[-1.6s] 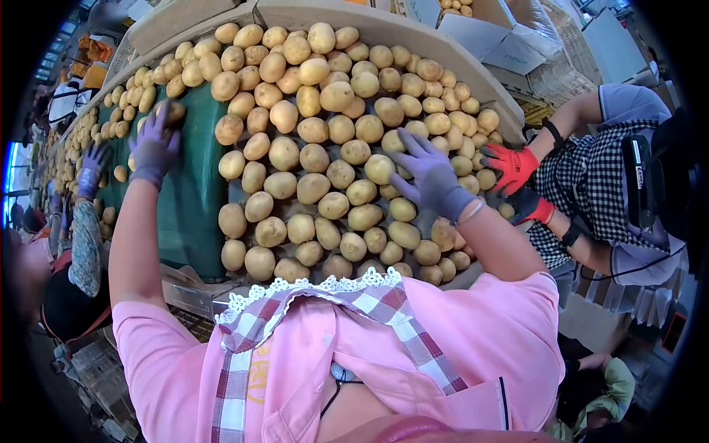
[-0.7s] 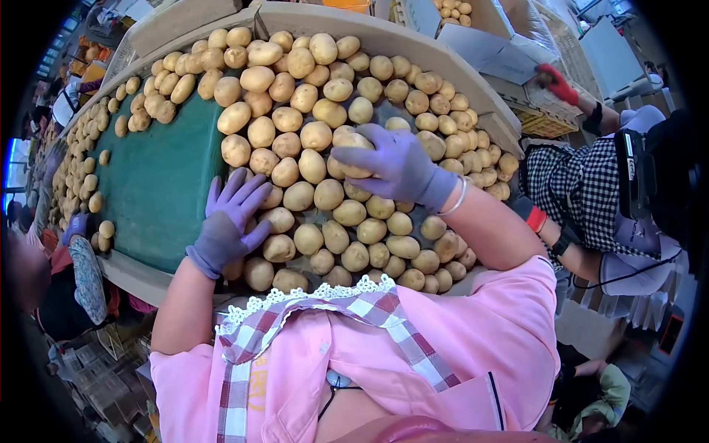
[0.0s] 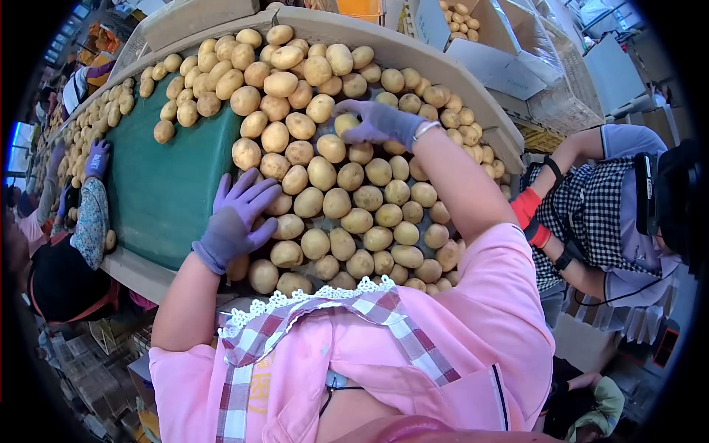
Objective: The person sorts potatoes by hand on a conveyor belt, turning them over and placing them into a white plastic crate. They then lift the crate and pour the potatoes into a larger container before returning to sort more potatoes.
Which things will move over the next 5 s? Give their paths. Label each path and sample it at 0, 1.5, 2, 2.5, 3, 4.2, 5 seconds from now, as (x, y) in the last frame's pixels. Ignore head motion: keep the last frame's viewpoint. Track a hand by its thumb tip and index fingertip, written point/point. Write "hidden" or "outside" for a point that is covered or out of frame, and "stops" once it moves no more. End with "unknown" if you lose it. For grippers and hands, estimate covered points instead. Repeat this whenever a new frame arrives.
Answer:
left hand: (271, 224)/(278, 186) (250, 203)/(249, 162) (259, 212)/(256, 195) (258, 196)/(255, 182) (265, 217)/(270, 180) (259, 214)/(263, 176) (213, 157)/(210, 122)
right hand: (344, 140)/(336, 123) (348, 210)/(355, 186) (402, 51)/(406, 28) (358, 241)/(331, 226) (355, 100)/(357, 84) (410, 255)/(410, 215) (445, 242)/(442, 210)

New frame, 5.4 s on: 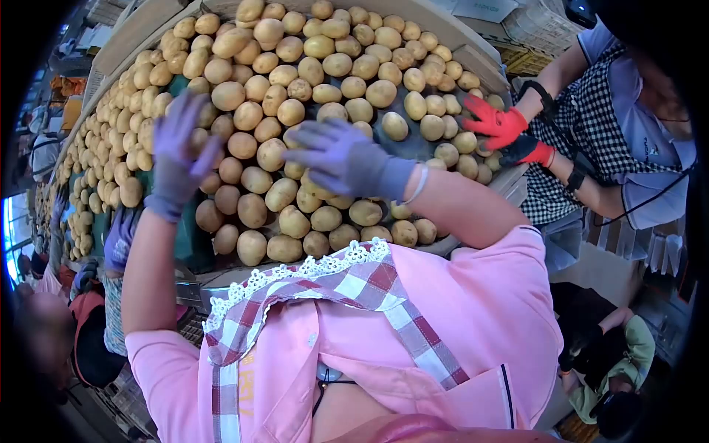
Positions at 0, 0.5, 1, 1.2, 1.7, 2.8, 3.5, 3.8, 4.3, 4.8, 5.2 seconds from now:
yellow potato: hidden hidden hidden hidden hidden hidden (236, 68) (225, 148) hidden hidden hidden
left hand: (214, 137)/(203, 95) (164, 113)/(156, 100) (104, 223)/(92, 224) (142, 185)/(119, 167) (230, 96)/(231, 73) (204, 213)/(199, 180) (241, 208)/(237, 173) (229, 188)/(219, 158) (224, 184)/(211, 154) (224, 170)/(209, 139) (220, 165)/(207, 135)
right hand: (309, 180)/(288, 152) (375, 162)/(369, 150) (364, 58)/(365, 36) (293, 60)/(300, 25) (352, 209)/(336, 180) (284, 81)/(281, 70) (227, 76)/(226, 57) (247, 157)/(226, 139) (453, 47)/(465, 15) (260, 257)/(246, 255) (331, 215)/(318, 193)

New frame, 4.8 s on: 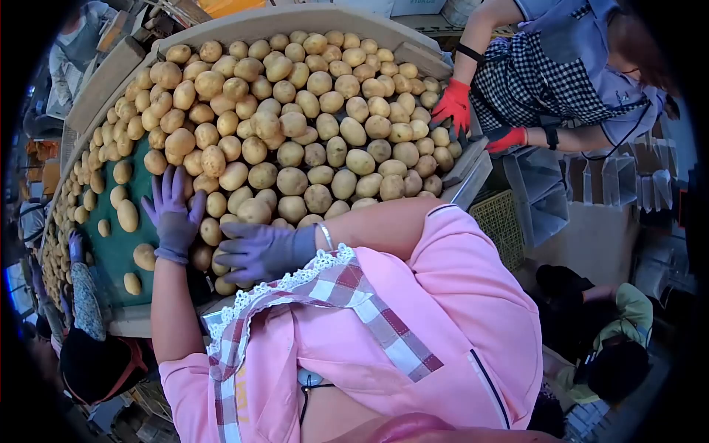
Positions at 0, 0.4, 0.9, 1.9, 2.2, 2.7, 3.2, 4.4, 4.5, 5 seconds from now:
white-lined box of potatoes: hidden hidden (468, 168) (468, 168) (468, 168) (466, 161) (462, 205) (437, 291) (436, 291) (448, 312)
left hand: (199, 194)/(179, 167) (194, 190)/(177, 163) (210, 203)/(204, 180) (426, 261)/(426, 244) (425, 188)/(416, 173) (419, 178)/(414, 163) (407, 226)/(394, 223) (409, 265)/(396, 262) (409, 260)/(397, 253) (453, 276)/(445, 267)
right hand: (248, 275)/(233, 275) (308, 220)/(291, 201) (421, 281)/(442, 256) (444, 297)/(447, 281) (473, 216)/(483, 198) (463, 189)/(460, 188) (441, 252)/(437, 251) (461, 291)/(460, 289) (462, 296)/(460, 294) (451, 328)/(446, 330)

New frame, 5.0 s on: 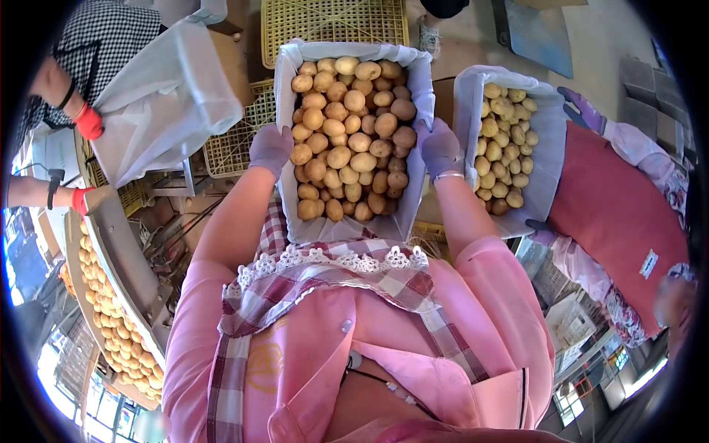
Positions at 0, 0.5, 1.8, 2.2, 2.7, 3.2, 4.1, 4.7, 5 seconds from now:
left hand: (286, 126)/(276, 137) (286, 158)/(280, 140) outside (135, 423)/(128, 415) (112, 338)/(102, 335) (122, 337)/(121, 328) (189, 418)/(180, 418) (200, 402)/(187, 398) (150, 381)/(138, 379)
right hand: (418, 120)/(427, 126) (416, 119)/(422, 119) (105, 321)/(91, 321) (119, 330)/(113, 330) (101, 312)/(101, 304) (117, 346)/(114, 333) (107, 351)/(106, 346) (135, 311)/(132, 308) (111, 331)/(107, 327)

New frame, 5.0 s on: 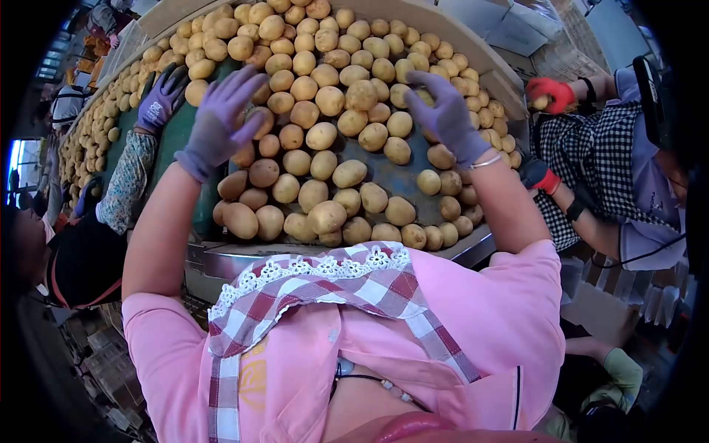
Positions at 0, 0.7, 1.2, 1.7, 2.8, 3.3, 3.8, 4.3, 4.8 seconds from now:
yellow potato: hidden hidden (362, 88) (444, 81) (445, 113) (531, 20) hidden hidden hidden
yellow potato: hidden hidden hidden hidden (442, 84) (536, 9) hidden hidden hidden
left hand: (256, 113)/(261, 74) (157, 153)/(152, 136) (270, 173)/(280, 127) (222, 112)/(216, 96) (256, 165)/(258, 134) (257, 172)/(258, 136) (234, 162)/(234, 124) (283, 80)/(289, 41) (212, 75)/(205, 66)
right hand: (405, 95)/(408, 76) (423, 182)/(422, 171) (353, 103)/(360, 74) (441, 69)/(428, 68) (458, 80)/(435, 68) (551, 13)/(529, 5) (331, 201)/(309, 183) (356, 51)/(352, 34) (369, 134)/(369, 110)

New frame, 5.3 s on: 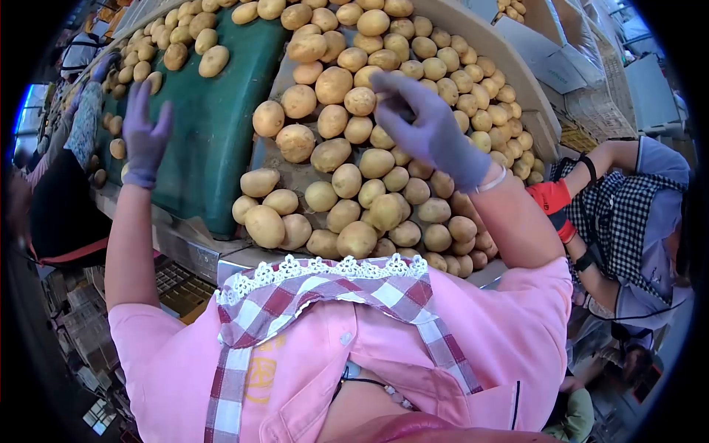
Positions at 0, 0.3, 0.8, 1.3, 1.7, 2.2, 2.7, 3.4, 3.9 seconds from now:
left hand: (168, 102)/(150, 78) (324, 90)/(348, 56) (166, 133)/(156, 113) (268, 135)/(262, 89) (282, 157)/(286, 109) (347, 108)/(374, 64) (268, 20)/outside (265, 193)/(274, 136) (145, 151)/(131, 134)
right hand: (378, 119)/(373, 86) (350, 92)/(349, 54) (423, 143)/(420, 130) (307, 210)/(268, 204) (458, 23)/outside (305, 231)/(263, 210) (342, 224)/(320, 201) (343, 179)/(341, 156) (389, 212)/(386, 172)

